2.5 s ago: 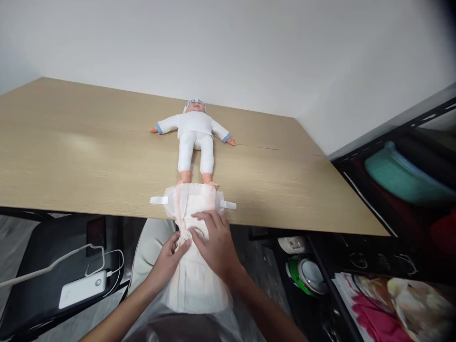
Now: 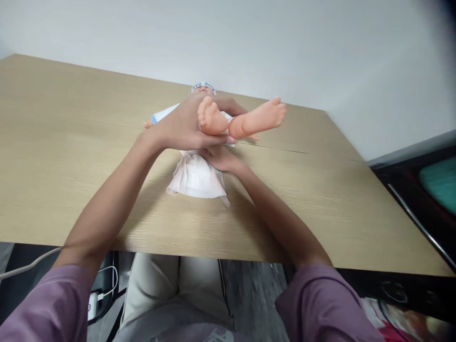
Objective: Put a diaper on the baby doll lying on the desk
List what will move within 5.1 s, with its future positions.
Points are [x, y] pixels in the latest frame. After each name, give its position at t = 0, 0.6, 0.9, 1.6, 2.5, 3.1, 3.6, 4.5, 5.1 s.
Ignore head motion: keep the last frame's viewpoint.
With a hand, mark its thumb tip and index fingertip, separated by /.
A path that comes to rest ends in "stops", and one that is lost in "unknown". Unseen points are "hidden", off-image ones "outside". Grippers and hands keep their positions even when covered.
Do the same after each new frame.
baby doll in white outfit: [202, 122] [204, 130] [202, 132] [201, 144] stops
white disposable diaper: [199, 171] [202, 179] [202, 179] [202, 177] [203, 137] [205, 160] stops
left hand: [236, 146]/[243, 129] [205, 182]/[214, 167] [172, 186]/[188, 175] [184, 198]/[188, 181] [197, 115]/[188, 120] [196, 130]/[202, 122] [226, 158]/[223, 143] [228, 162]/[223, 141] [225, 159]/[222, 140]
right hand: [197, 150]/[196, 148] [222, 180]/[215, 156] [232, 184]/[216, 182] [221, 197]/[214, 180] [214, 117]/[212, 126] [231, 153]/[231, 153] [228, 161]/[236, 163] [233, 153]/[240, 161] [224, 152]/[220, 145]

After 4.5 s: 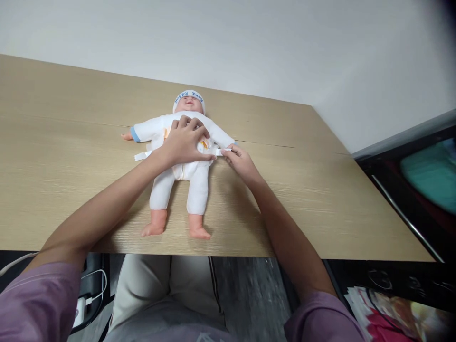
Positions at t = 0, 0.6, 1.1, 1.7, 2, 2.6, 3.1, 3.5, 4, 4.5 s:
left hand: [213, 159]/[208, 139] [210, 156]/[207, 138] [186, 140]/[191, 121] [154, 147]/[151, 145] [152, 158]/[141, 160] [170, 129]/[170, 138] [173, 133]/[165, 140] [173, 160]/[170, 166] [179, 176]/[170, 174] [175, 170]/[173, 172]
right hand: [218, 150]/[226, 158] [206, 148]/[204, 142] [209, 157]/[197, 141] [204, 153]/[199, 136] [162, 143]/[163, 138] [169, 139]/[165, 121] [177, 134]/[170, 118] [190, 176]/[179, 173] [188, 177]/[192, 178] [187, 179]/[188, 175]

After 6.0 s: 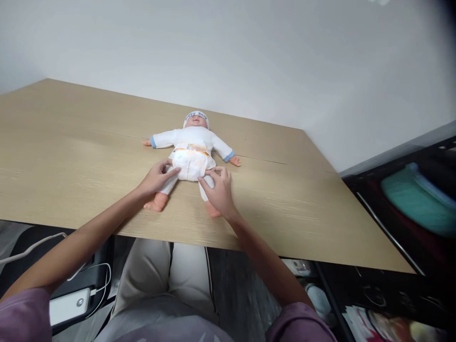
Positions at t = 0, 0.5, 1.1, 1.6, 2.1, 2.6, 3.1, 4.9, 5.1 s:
baby doll in white outfit: [192, 150] [193, 151] [199, 180] [190, 337] [186, 330] [189, 324] [188, 338] outside outside
white disposable diaper: [191, 163] [191, 162] [202, 197] outside [200, 328] [206, 326] outside hidden hidden
left hand: [181, 169]/[178, 168] [168, 150]/[161, 138] [169, 176]/[156, 176] outside/[140, 327] outside/[149, 305] [200, 331]/[197, 324] outside outside outside
right hand: [200, 178]/[201, 176] [222, 162]/[228, 151] [218, 163]/[218, 160] [209, 283]/[198, 265] [207, 292]/[203, 286] [215, 277]/[211, 271] [232, 330]/outside [212, 273]/[228, 251] [195, 274]/[194, 253]

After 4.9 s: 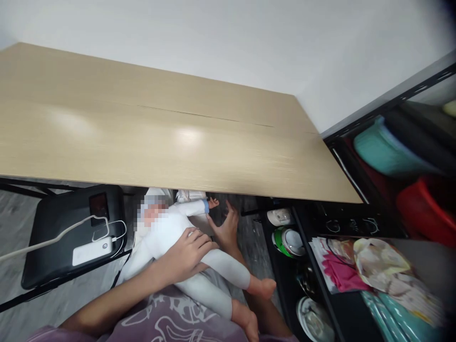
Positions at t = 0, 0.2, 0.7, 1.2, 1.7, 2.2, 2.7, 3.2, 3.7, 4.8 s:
baby doll in white outfit: [182, 250] [180, 249] [173, 251] [192, 235] [195, 183] [191, 149] [190, 113] [191, 104] stops
white disposable diaper: hidden hidden hidden hidden hidden [196, 219] [196, 219] [196, 219] [196, 219] [214, 231]
left hand: [209, 266]/[217, 249] [213, 279]/[221, 257] [145, 259]/[138, 248] [148, 228]/[141, 210] [166, 165]/[156, 159] [167, 137]/[155, 133] [170, 105]/[159, 102] [170, 103]/[157, 92] [190, 223]/[186, 216] [209, 231]/[207, 220]
right hand: [210, 214]/[222, 198] [196, 216]/[195, 202] [176, 212]/[173, 206] [223, 200]/[222, 184] [227, 172]/[229, 162] [218, 144]/[221, 136] [212, 112]/[215, 106] [212, 110]/[220, 98] [213, 200]/[211, 193] [221, 229]/[222, 218]

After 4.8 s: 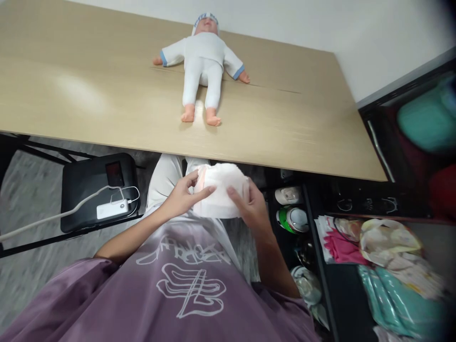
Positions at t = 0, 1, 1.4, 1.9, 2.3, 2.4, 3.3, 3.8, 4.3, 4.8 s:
baby doll in white outfit: [204, 60] [204, 60] [204, 60] [204, 60] [204, 60] [204, 60] [204, 60] [204, 60] [203, 58] [201, 44]
white disposable diaper: [219, 190] [198, 161] [198, 162] [198, 161] [198, 157] [198, 156] [195, 156] [195, 154] [194, 154] [199, 128]
left hand: [215, 189]/[213, 182] [194, 174]/[188, 172] [194, 174]/[188, 172] [195, 175]/[190, 173] [174, 157]/[173, 151] [170, 148]/[168, 138] [163, 131]/[158, 128] [176, 115]/[184, 96] [202, 115]/[212, 114] [227, 54]/[233, 36]
right hand: [227, 189]/[228, 182] [218, 157]/[225, 144] [222, 136]/[225, 134] [223, 134]/[225, 128] [185, 148]/[187, 131] [185, 148]/[186, 131] [185, 148]/[186, 132] [185, 149]/[189, 128] [184, 148]/[187, 128] [184, 112]/[186, 97]

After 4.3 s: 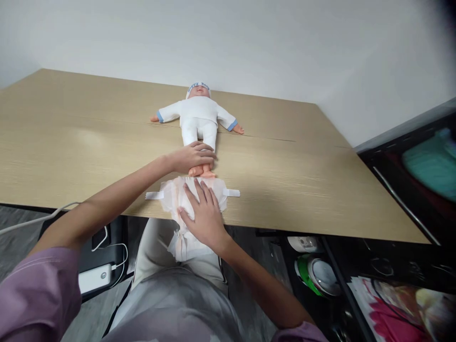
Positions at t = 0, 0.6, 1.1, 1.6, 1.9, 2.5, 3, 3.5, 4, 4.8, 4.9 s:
baby doll in white outfit: [199, 120] [195, 110] [193, 109] [195, 118] [193, 122] [195, 132] stops
white disposable diaper: [192, 215] [197, 180] [196, 160] [194, 158] [194, 158] [194, 156] [198, 125] [196, 144] stops
left hand: [200, 170]/[211, 169] [223, 126]/[228, 111] [220, 119]/[222, 107] [204, 158]/[210, 145] [168, 166]/[185, 161] [183, 170]/[185, 164] [191, 105]/[189, 111] [184, 119]/[177, 126] [218, 142]/[214, 131] [216, 149]/[215, 131] [215, 149]/[215, 132]
right hand: [181, 209]/[184, 186] [181, 164]/[184, 149] [188, 137]/[190, 132] [209, 154]/[203, 133] [221, 165]/[211, 162] [208, 173]/[206, 164] [211, 108]/[211, 119] [214, 130]/[217, 135] [221, 151]/[227, 153] [227, 136]/[234, 148] [218, 128]/[224, 140]

